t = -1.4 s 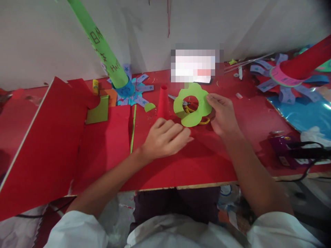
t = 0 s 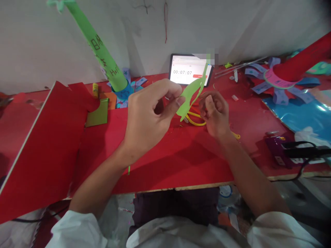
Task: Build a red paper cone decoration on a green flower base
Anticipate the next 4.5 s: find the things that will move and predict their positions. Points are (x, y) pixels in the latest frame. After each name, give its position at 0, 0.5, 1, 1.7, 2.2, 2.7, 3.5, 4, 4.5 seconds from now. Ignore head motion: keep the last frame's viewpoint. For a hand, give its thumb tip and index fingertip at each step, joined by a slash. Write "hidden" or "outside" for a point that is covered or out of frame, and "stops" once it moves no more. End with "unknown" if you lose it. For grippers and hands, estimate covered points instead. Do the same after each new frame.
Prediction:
green paper flower cutout: (193, 92) (194, 98) (168, 84) (159, 109) (161, 120) (161, 122) stops
left hand: (193, 97)/(180, 105) (190, 99)/(172, 105) (143, 80)/(137, 98) (141, 107)/(138, 116) (145, 120)/(146, 125) (145, 125)/(146, 127) (155, 127)/(153, 118) (158, 131)/(157, 118) (166, 102)/(161, 82)
right hand: (206, 96)/(202, 101) (206, 96)/(202, 103) (202, 79)/(206, 101) (178, 100)/(191, 112) (176, 114)/(178, 118) (177, 118)/(180, 119) (175, 121)/(174, 118) (174, 132)/(170, 132) (179, 112)/(180, 113)

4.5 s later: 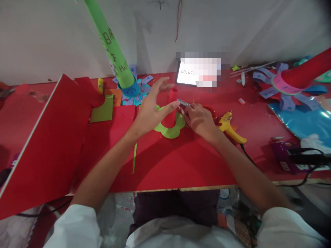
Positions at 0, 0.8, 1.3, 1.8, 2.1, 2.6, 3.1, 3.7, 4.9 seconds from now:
white pointed stick tool: (184, 111) (182, 113) (184, 112) (191, 111) (195, 110) (184, 114) (186, 111) (200, 106) (180, 119)
left hand: (179, 102)/(174, 80) (190, 95)/(181, 100) (192, 96)/(181, 102) (191, 97)/(180, 99) (193, 114)/(177, 112) (190, 112)/(174, 112) (190, 107)/(180, 99) (184, 87)/(179, 91) (180, 99)/(175, 103)
right hand: (185, 113)/(186, 114) (177, 115)/(182, 119) (177, 114)/(181, 119) unknown

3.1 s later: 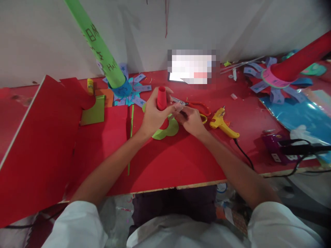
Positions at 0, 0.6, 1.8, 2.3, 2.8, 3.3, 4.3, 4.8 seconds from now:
red paper cone: (162, 103) (158, 106) (156, 107) (155, 103) (154, 99) (159, 105) (160, 107) (149, 91)
white pointed stick tool: (179, 110) (192, 103) (172, 117) (171, 120) (191, 104) (181, 113) (176, 111) (188, 105)
left hand: (182, 105)/(172, 97) (172, 84)/(168, 89) (170, 97)/(166, 102) (170, 96)/(163, 103) (169, 93)/(161, 99) (177, 110)/(165, 107) (178, 114)/(168, 107) (163, 80)/(157, 90)
right hand: (173, 111)/(175, 116) (188, 102)/(183, 105) (166, 121)/(170, 125) (164, 124)/(168, 128) (188, 102)/(185, 107) (175, 115)/(176, 119) (169, 113)/(173, 120) (186, 101)/(183, 108)

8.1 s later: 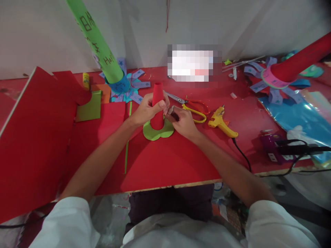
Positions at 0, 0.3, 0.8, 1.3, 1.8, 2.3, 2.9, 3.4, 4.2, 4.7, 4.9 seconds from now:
red paper cone: (158, 105) (157, 99) (150, 95) (158, 107) (158, 106) (158, 106) (156, 101) (155, 99) (147, 101) (147, 98) (148, 95)
white pointed stick tool: (171, 112) (173, 110) (190, 102) (173, 112) (173, 110) (196, 104) (178, 112) (180, 112) (169, 124) (192, 107) (200, 100)
left hand: (165, 105)/(165, 110) (172, 95)/(165, 97) (166, 87)/(160, 97) (176, 110)/(167, 113) (175, 109)/(168, 108) (178, 108)/(171, 106) (176, 95)/(166, 101) (172, 94)/(164, 97) (161, 92)/(151, 98) (160, 88)/(152, 95) (168, 90)/(159, 95)
right hand: (165, 113)/(170, 119) (167, 111)/(171, 116) (186, 102)/(184, 103) (167, 115)/(170, 120) (167, 114)/(169, 118) (190, 103)/(185, 104) (170, 115)/(173, 119) (173, 113)/(174, 118) (167, 128)/(161, 126) (189, 104)/(181, 115) (199, 97)/(189, 106)

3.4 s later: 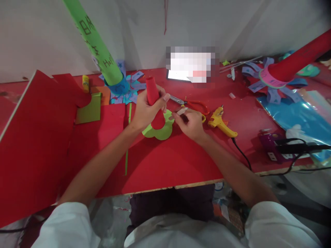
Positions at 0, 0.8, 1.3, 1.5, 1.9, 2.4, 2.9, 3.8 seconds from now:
red paper cone: (155, 101) (147, 103) (146, 100) (148, 97) (154, 101) (155, 102) (156, 99) (160, 96)
white pointed stick tool: (179, 113) (169, 125) (191, 108) (199, 101) (186, 108) (170, 120) (192, 104) (176, 117)
left hand: (171, 96)/(163, 99) (160, 94)/(151, 99) (160, 90)/(152, 96) (167, 91)/(158, 97) (172, 97)/(164, 102) (172, 99)/(165, 99) (170, 111)/(165, 106) (171, 102)/(163, 100)
right hand: (172, 114)/(174, 119) (167, 129)/(161, 127) (188, 105)/(181, 116) (198, 98)/(188, 107) (180, 106)/(179, 111) (162, 122)/(164, 126) (187, 101)/(182, 108) (166, 120)/(171, 125)

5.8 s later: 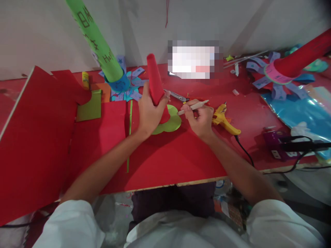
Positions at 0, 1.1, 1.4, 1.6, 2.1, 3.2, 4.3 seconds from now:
red paper cone: hidden (163, 101) (165, 102) (166, 103) (165, 101) (159, 96) (152, 103)
green paper flower cutout: hidden (163, 124) (163, 124) (164, 124) (164, 124) (160, 121) (157, 120)
white pointed stick tool: (193, 107) (178, 116) (179, 114) (181, 113) (181, 115) (181, 113) (171, 108)
right hand: (184, 105)/(183, 112) (171, 118)/(176, 124) (173, 117)/(178, 122) (172, 116)/(178, 122) (173, 118)/(180, 124) (171, 115)/(174, 121) (170, 117)/(169, 119)

